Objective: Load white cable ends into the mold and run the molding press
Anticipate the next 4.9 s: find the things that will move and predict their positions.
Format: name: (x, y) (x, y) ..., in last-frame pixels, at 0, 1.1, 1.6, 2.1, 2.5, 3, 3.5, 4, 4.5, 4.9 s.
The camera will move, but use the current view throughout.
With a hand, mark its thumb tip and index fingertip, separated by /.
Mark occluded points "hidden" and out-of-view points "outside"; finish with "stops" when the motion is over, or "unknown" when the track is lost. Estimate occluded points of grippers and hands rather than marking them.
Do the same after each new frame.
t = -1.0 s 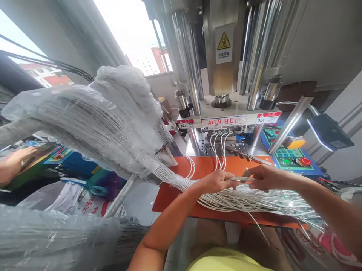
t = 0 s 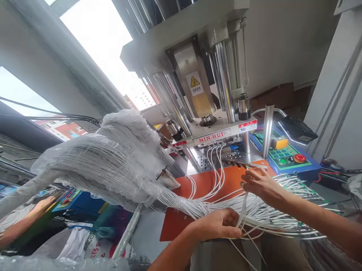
bunch of white cables with green ends: (243, 209) (242, 188) (246, 192) (229, 192) (228, 193) (226, 187) (229, 191) (234, 197) (235, 198) (234, 195)
left hand: (244, 233)/(244, 224) (250, 173)/(247, 179) (254, 179)/(260, 184) (236, 175)/(234, 176) (234, 170)/(234, 172) (231, 168)/(230, 168) (238, 174)/(237, 179) (246, 180)/(244, 180) (245, 180)/(242, 180) (242, 176)/(240, 180)
right hand: (248, 189)/(244, 189) (257, 164)/(248, 155) unknown

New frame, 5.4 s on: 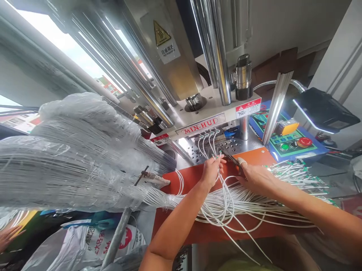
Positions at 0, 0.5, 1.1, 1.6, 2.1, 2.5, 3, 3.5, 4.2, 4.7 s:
notched metal fixture bar: (235, 162) (239, 162) (239, 160) (241, 159) (242, 159) (243, 159) (245, 157) stops
left hand: (221, 158)/(224, 157) (228, 160)/(230, 164) (236, 170)/(234, 173) (235, 170)/(234, 173) (237, 168)/(235, 171) (230, 165)/(228, 164) (220, 150)/(216, 149) (234, 164)/(230, 162) (231, 164)/(232, 163) (233, 163)/(229, 158)

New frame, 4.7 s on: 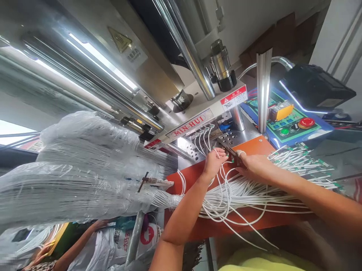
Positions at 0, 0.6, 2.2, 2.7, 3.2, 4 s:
bunch of white cables with green ends: (225, 179) (220, 177) (220, 177) (216, 172) stops
bunch of white cables with molded ends: (203, 142) (203, 142) (203, 142) (203, 142) (207, 164) (202, 154)
notched metal fixture bar: (234, 156) (235, 152) (212, 166) (181, 201) stops
notched metal fixture bar: (204, 129) (204, 129) (204, 129) (203, 133) (200, 140) (198, 144)
left hand: (230, 158)/(225, 153) (217, 148)/(216, 150) (223, 155)/(226, 157) (197, 145)/(198, 148) (205, 144)/(205, 148) (204, 144)/(203, 150)
right hand: (238, 168)/(239, 159) (238, 166)/(240, 160) (242, 169)/(239, 160) (197, 135)/(199, 132) (199, 144)/(204, 147) (195, 156)/(197, 160)

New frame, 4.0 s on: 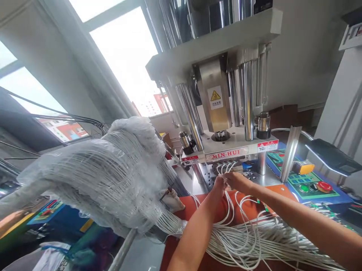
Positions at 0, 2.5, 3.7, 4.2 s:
bunch of white cables with green ends: (242, 201) (242, 201) (245, 214) (244, 209)
bunch of white cables with molded ends: (226, 182) (195, 194) (201, 202) (201, 202)
notched metal fixture bar: (267, 209) (267, 209) (253, 191) (255, 193)
notched metal fixture bar: (229, 169) (282, 180) (265, 184) (265, 184)
left hand: (231, 173)/(228, 178) (182, 164)/(178, 169) (245, 196)/(245, 191) (241, 194)/(244, 195)
right hand: (226, 180)/(226, 184) (307, 194)/(318, 200) unknown

